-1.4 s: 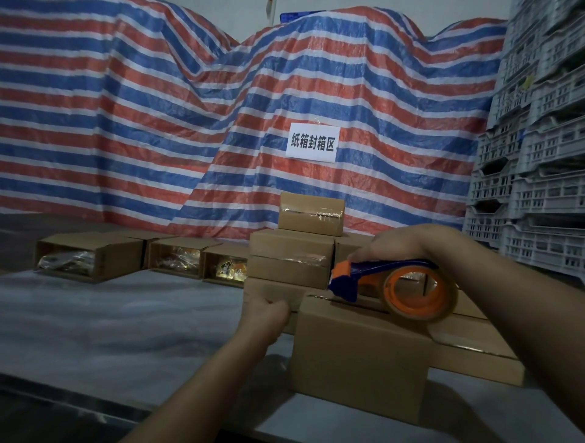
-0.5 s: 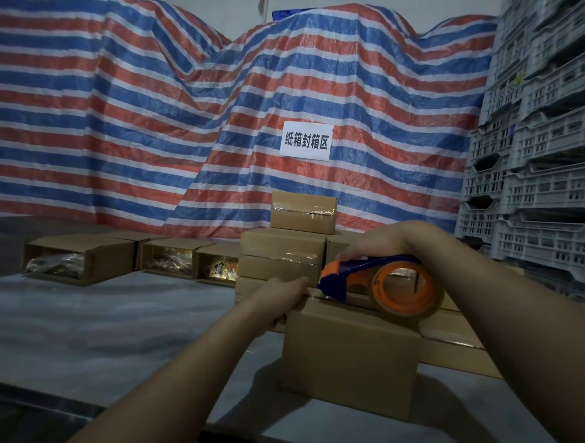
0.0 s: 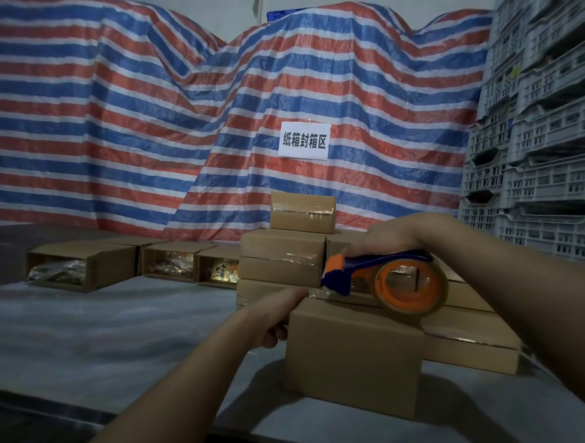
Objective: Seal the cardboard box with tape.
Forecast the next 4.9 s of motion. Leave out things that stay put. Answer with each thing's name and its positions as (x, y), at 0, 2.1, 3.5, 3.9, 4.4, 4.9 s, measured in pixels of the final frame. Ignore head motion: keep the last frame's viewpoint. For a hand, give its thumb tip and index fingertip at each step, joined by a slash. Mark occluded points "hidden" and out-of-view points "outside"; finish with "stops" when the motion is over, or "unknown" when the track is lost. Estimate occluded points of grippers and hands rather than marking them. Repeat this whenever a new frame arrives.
orange and blue tape dispenser: (387, 281) (530, 325) (505, 380) (504, 379) (520, 390) (520, 390)
left hand: (308, 290)/(303, 316) (436, 346)/(409, 307) (433, 338)/(419, 317) (439, 341)/(412, 324) (379, 272)/(375, 250) (318, 306)/(321, 302)
right hand: (340, 248)/(361, 265) (466, 286)/(458, 285) (450, 349)/(475, 349) (446, 336)/(482, 346) (428, 301)/(406, 315) (423, 318)/(409, 308)

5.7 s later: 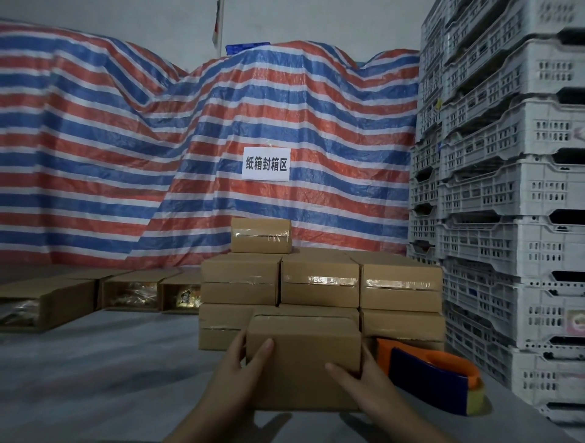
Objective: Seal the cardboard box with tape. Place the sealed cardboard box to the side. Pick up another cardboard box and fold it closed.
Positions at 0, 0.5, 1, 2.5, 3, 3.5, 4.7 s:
small cardboard box: (303, 363) (303, 356) (334, 224) (324, 237) stops
left hand: (274, 341)/(260, 318) (271, 342)/(260, 325) (315, 256)/(270, 199) (312, 226)/(305, 214) (304, 227)/(297, 217) (302, 228)/(293, 213) (170, 244)/(170, 270)
right hand: (320, 360)/(337, 329) (322, 362)/(343, 324) (363, 220)/(369, 221) (335, 216)/(344, 232) (335, 215)/(345, 234) (336, 215)/(346, 234) (214, 237)/(220, 251)

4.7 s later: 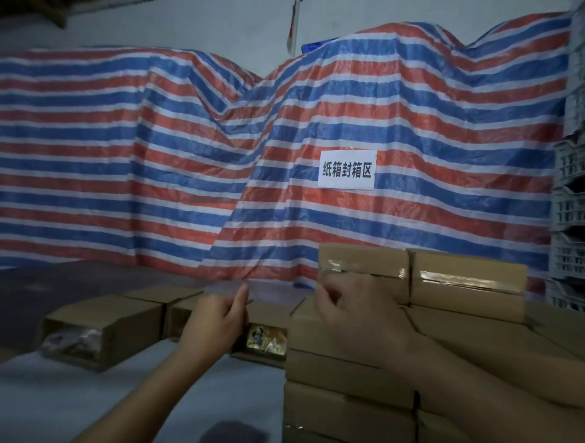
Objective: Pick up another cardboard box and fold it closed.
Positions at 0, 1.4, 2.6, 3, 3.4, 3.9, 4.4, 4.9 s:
small cardboard box: (101, 331) (85, 328) (132, 355) (143, 382) (159, 414) outside outside outside
left hand: (247, 287)/(245, 325) (59, 340)/(63, 343) (55, 298)/(55, 298) (103, 296)/(130, 306) (122, 298)/(143, 306) (312, 365)/(339, 359) (417, 431)/(422, 391) outside
right hand: (313, 286)/(325, 313) (78, 337)/(100, 304) (176, 291)/(173, 299) (204, 305)/(200, 311) (233, 314)/(231, 321) (446, 352)/(429, 363) (583, 440)/outside outside/(563, 417)

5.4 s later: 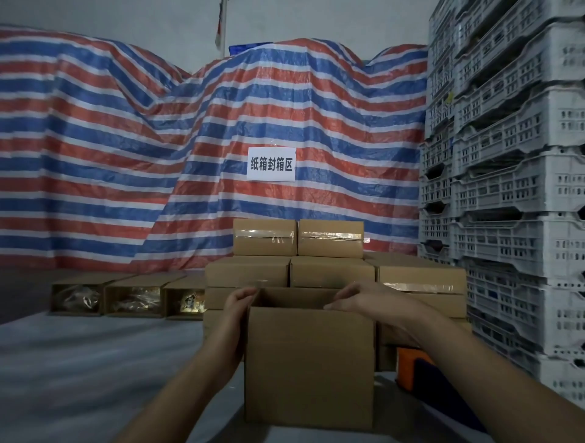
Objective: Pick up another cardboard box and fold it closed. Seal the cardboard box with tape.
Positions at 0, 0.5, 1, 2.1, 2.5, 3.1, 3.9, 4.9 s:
orange and blue tape dispenser: (441, 385) (441, 385) (441, 385) (441, 385) (441, 385) (441, 385) (441, 385) (423, 335)
small cardboard box: (310, 361) (310, 361) (311, 359) (310, 365) (310, 367) (310, 369) (309, 375) (309, 369)
left hand: (257, 294)/(263, 288) (273, 311)/(276, 303) (268, 316)/(277, 303) (268, 308)/(277, 314) (267, 317)/(270, 303) (262, 312)/(270, 311) (341, 324)/(326, 309) (296, 282)/(306, 301)
right hand: (321, 303)/(328, 294) (321, 303)/(329, 292) (377, 293)/(365, 295) (353, 308)/(344, 314) (349, 316)/(338, 317) (347, 318)/(333, 311) (351, 318)/(337, 313) (411, 296)/(433, 336)

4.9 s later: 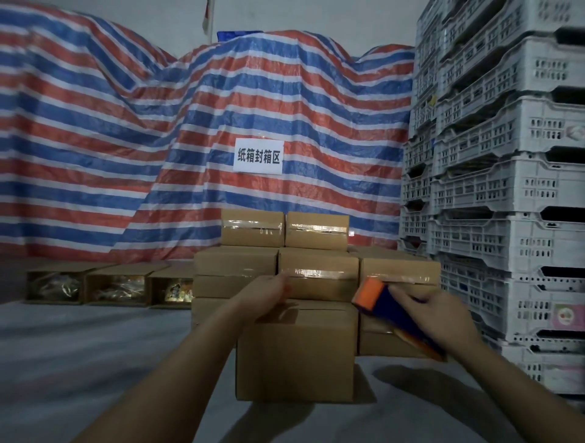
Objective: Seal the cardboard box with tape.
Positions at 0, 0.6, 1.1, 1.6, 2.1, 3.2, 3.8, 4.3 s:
orange and blue tape dispenser: (402, 317) (318, 273) (313, 276) (331, 280) (315, 287) (308, 290) (307, 289) (352, 291)
left hand: (285, 270)/(294, 289) (264, 257)/(287, 282) (272, 274)/(278, 278) (243, 280)/(248, 278) (223, 299)/(227, 308) (236, 325)/(236, 341) (256, 303)/(255, 323) (258, 302)/(252, 325)
right hand: (391, 285)/(410, 321) (310, 236)/(311, 252) (303, 237)/(305, 255) (316, 244)/(322, 263) (291, 256)/(308, 274) (285, 264)/(296, 275) (287, 263)/(304, 277) (325, 270)/(349, 279)

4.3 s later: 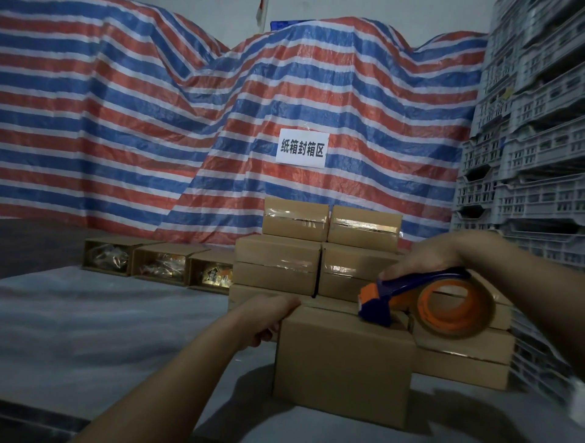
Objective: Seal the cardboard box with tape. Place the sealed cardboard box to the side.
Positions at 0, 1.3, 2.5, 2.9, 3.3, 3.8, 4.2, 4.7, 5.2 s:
orange and blue tape dispenser: (426, 301) (516, 342) (517, 384) (522, 400) outside stops
small cardboard box: (344, 362) (349, 360) (344, 366) (344, 365) (344, 364) (342, 361) (344, 363) (356, 341) (471, 210)
left hand: (299, 297)/(291, 321) (424, 351)/(401, 324) (418, 356)/(407, 314) (420, 357)/(409, 315) (420, 359)/(407, 310) (395, 295)/(381, 254) (303, 300)/(290, 301) (309, 306)/(305, 298) (445, 238)/(418, 160)
right hand: (377, 272)/(403, 285) (429, 298)/(445, 315) (446, 351)/(493, 374) (446, 353)/(494, 385) (400, 246)/(385, 256) (408, 297)/(377, 304) (391, 321)/(395, 306) (376, 354)/(400, 304) (510, 195)/(510, 208)

